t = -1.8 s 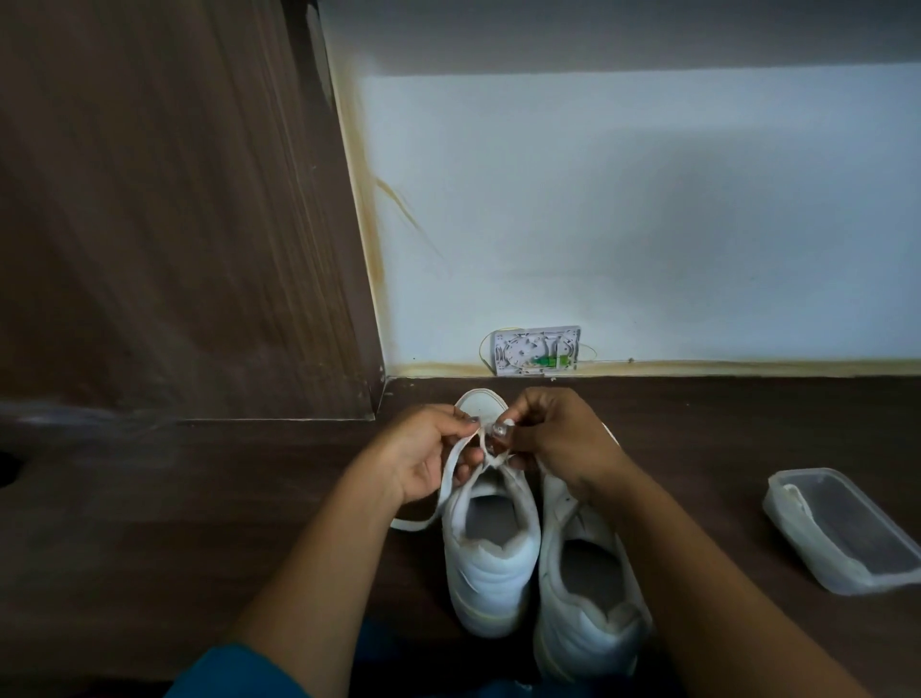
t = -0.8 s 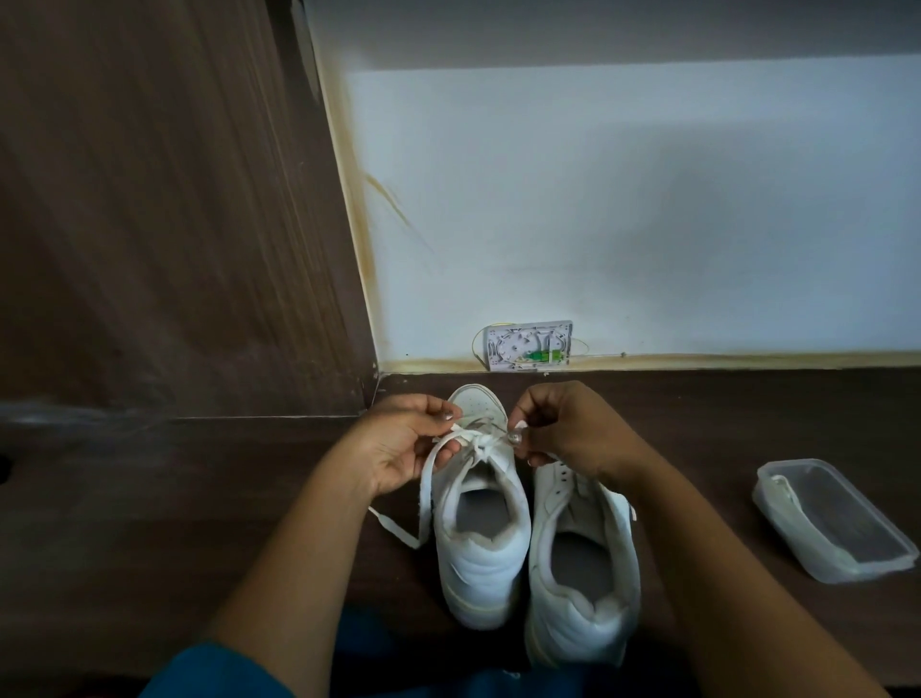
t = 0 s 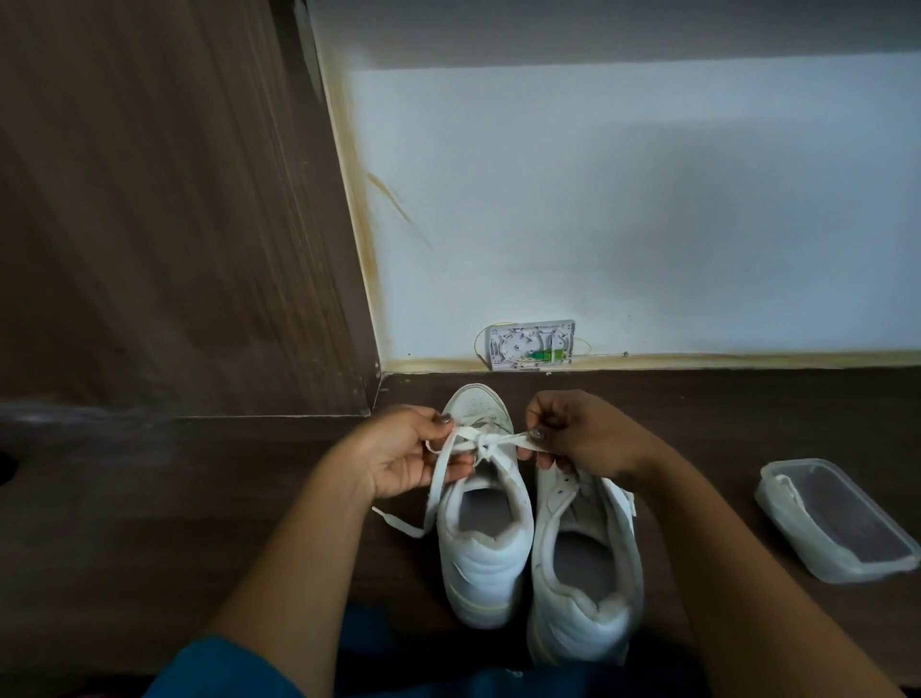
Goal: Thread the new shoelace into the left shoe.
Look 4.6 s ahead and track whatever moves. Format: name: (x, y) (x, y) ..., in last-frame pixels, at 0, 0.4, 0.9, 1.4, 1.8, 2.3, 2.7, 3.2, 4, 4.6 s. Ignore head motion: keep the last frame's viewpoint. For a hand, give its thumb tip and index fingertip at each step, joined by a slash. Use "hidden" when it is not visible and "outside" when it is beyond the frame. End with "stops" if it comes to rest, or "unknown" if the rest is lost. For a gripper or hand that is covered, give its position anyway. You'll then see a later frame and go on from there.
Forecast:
white flat shoelace: (479, 439) (492, 441) (501, 447) (502, 445) (502, 456) (493, 450) (490, 449) (487, 449) (488, 449) (475, 445)
left hand: (453, 435)/(461, 434) (491, 453)/(488, 444) (488, 459)/(489, 447) (497, 450)/(492, 448) (482, 460)/(493, 453) (481, 456)/(490, 449) (483, 456)/(482, 448) (484, 453)/(484, 443) (486, 450)/(479, 441) (483, 446)/(472, 441)
right hand: (533, 432)/(534, 435) (530, 435)/(523, 425) (539, 396)/(555, 418) (554, 339)/(530, 352) (542, 375)/(530, 366) (501, 428)/(494, 437) (499, 431)/(485, 440) (494, 445)/(483, 433) (508, 447)/(480, 422) (491, 455)/(502, 456)

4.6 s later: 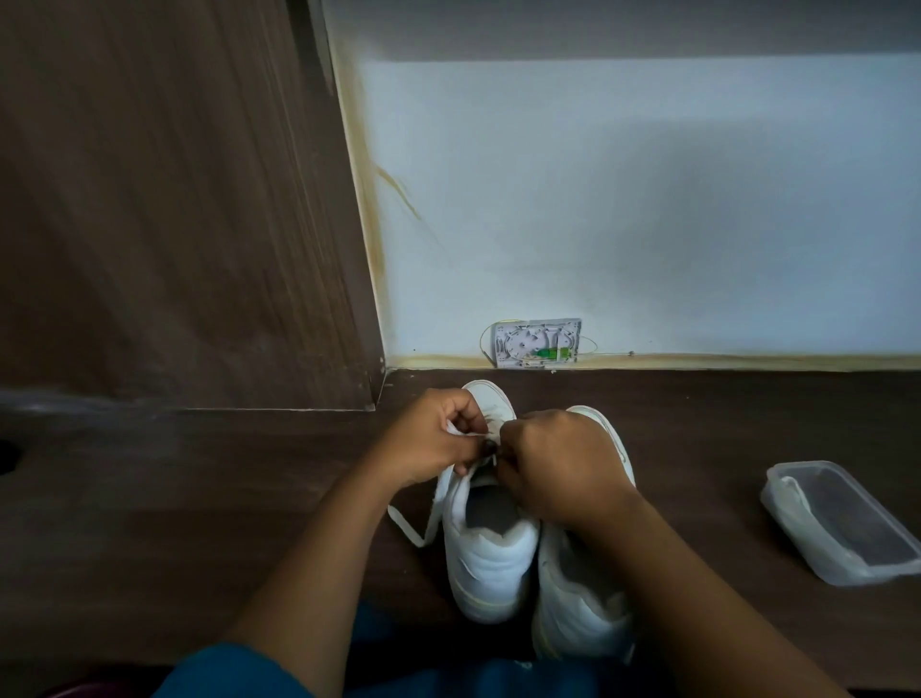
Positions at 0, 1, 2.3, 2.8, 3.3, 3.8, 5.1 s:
white flat shoelace: (482, 442) (480, 446) (470, 436) (471, 437) (484, 434) (484, 435) (471, 463)
left hand: (490, 443)/(480, 437) (463, 456)/(459, 413) (417, 350)/(425, 368) (464, 418)/(472, 402) (492, 434)/(454, 440) (478, 414)/(451, 414) (483, 457)/(489, 434)
right hand: (499, 451)/(510, 453) (492, 440)/(493, 439) (494, 441)/(489, 439) (494, 441)/(488, 437) (498, 443)/(490, 438) (509, 443)/(496, 423) (509, 462)/(500, 453)

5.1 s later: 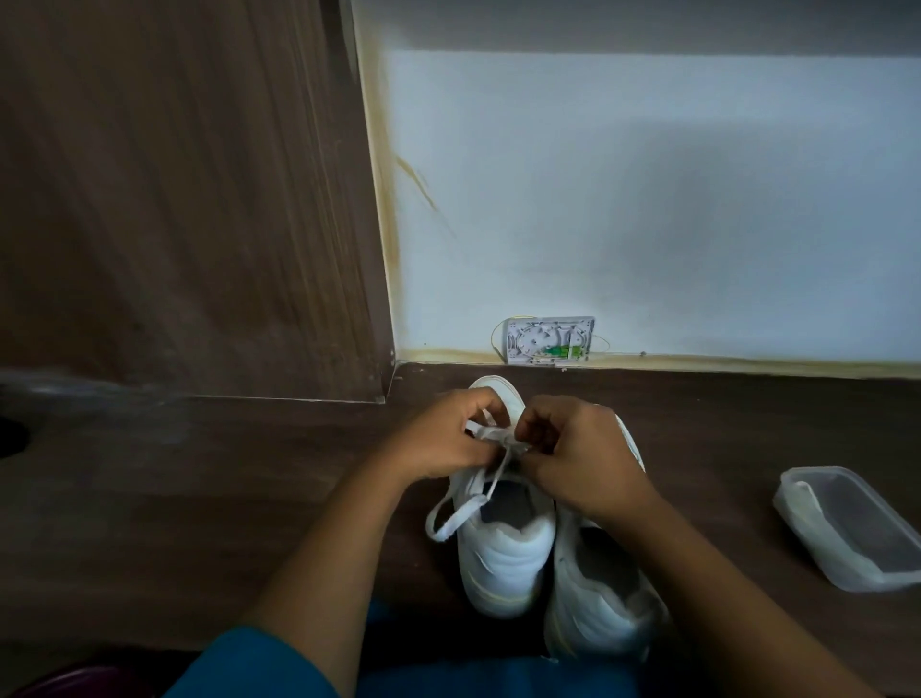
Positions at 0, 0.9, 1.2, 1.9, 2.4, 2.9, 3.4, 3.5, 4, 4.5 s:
white flat shoelace: (486, 458) (480, 482) (489, 454) (502, 460) (497, 465) (494, 468) stops
left hand: (497, 452)/(505, 429) (484, 487)/(499, 469) (483, 453)/(485, 441) (502, 445)/(505, 438) (504, 449)/(505, 447) (492, 447)/(500, 442) (494, 441)/(511, 435) (495, 442)/(502, 437) (480, 440)/(490, 432) (480, 446)/(497, 441)
right hand: (525, 457)/(517, 448) (499, 479)/(495, 478) (515, 456)/(515, 448) (531, 448)/(523, 436) (519, 446)/(508, 445) (511, 447)/(515, 450) (512, 453)/(519, 452) (514, 450)/(520, 448) stops

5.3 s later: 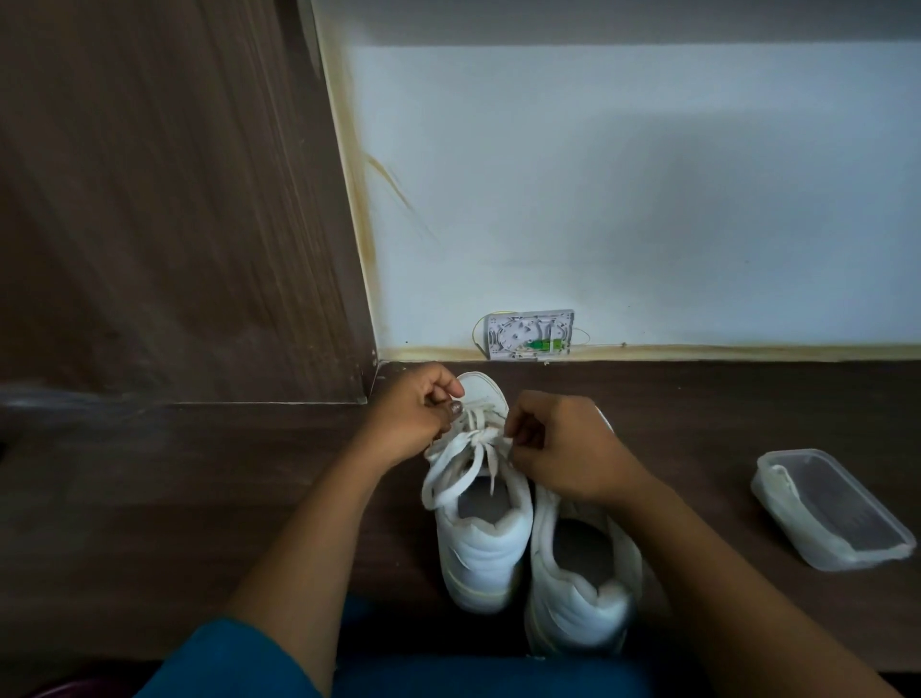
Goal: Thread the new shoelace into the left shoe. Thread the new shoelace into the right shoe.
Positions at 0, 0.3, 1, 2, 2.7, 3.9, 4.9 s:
white flat shoelace: (472, 443) (475, 447) (480, 447) (481, 450) (481, 461) stops
white flat shoelace: (797, 512) (797, 512) (797, 512) (797, 512) (797, 512) (830, 476) (572, 359)
white sneaker: (580, 535) (580, 535) (580, 535) (580, 535) (609, 517) (602, 514) (602, 514)
left hand: (448, 411)/(461, 399) (449, 456)/(451, 438) (466, 446)/(474, 441) (466, 420)/(480, 408) (573, 456)/(577, 435) (813, 476)/(813, 444) (555, 368)/(573, 369)
right hand: (517, 452)/(506, 441) (510, 460)/(511, 433) (507, 448)/(508, 440) (548, 441)/(539, 431) (591, 492)/(580, 425) (822, 451)/(821, 461) (584, 388)/(581, 365)

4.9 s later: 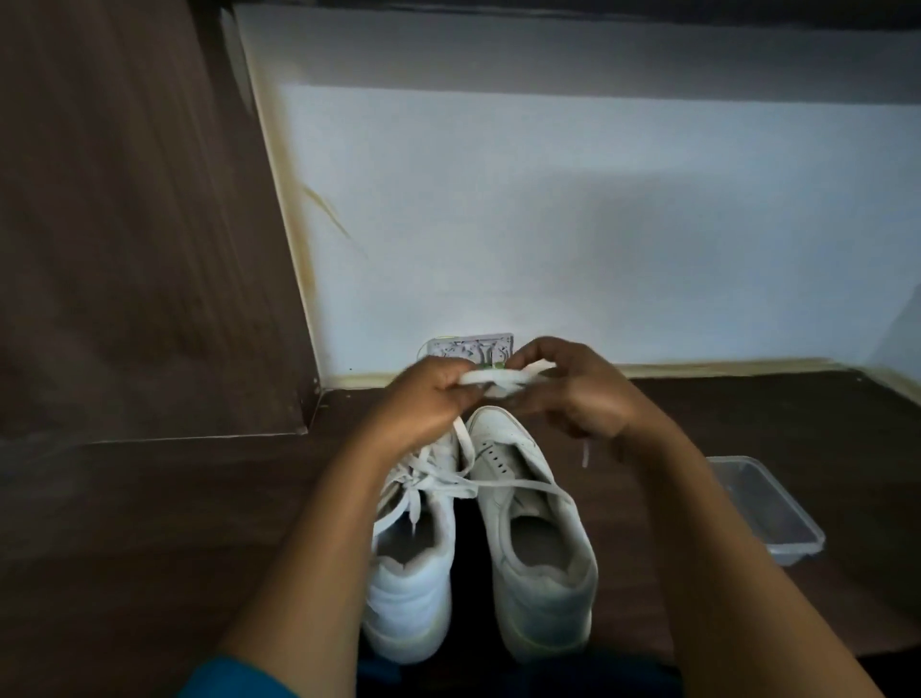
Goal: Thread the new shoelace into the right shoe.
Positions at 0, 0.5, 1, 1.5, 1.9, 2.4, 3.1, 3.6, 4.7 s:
white flat shoelace: (498, 379) (502, 437) (492, 392) (488, 392) (484, 450) (496, 463) (475, 390) (473, 393) (487, 393)
left hand: (485, 388)/(500, 388) (485, 435)/(502, 421) (493, 366)/(502, 376) (480, 370)/(472, 388) (496, 384)/(512, 385) (500, 399)/(509, 410) (405, 381)/(398, 403) (392, 376)/(387, 401) (425, 367)/(420, 389)
right hand: (510, 406)/(507, 384) (538, 425)/(517, 424) (484, 424)/(475, 431) (547, 364)/(544, 368) (496, 397)/(505, 416) (483, 403)/(487, 424) (539, 378)/(543, 404) (543, 393)/(542, 406) (554, 390)/(551, 390)

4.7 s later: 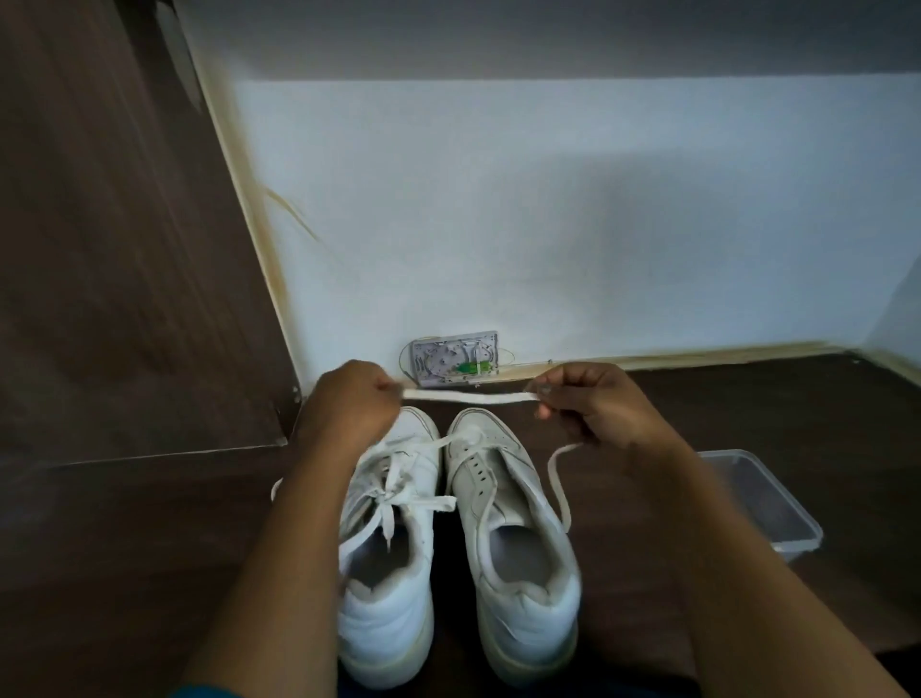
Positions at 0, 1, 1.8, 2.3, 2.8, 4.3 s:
white flat shoelace: (463, 397) (364, 459) (368, 457) (370, 458) (370, 456) (459, 471)
left hand: (399, 372)/(396, 395) (489, 448)/(491, 458) (487, 449)/(499, 451) (495, 443)/(503, 445) (490, 446)/(485, 444) (483, 407)/(493, 417)
right hand: (534, 391)/(530, 391) (515, 419)/(504, 426) (513, 440)/(515, 429) (505, 438)/(517, 439) (507, 460)/(515, 464) (497, 433)/(495, 435)

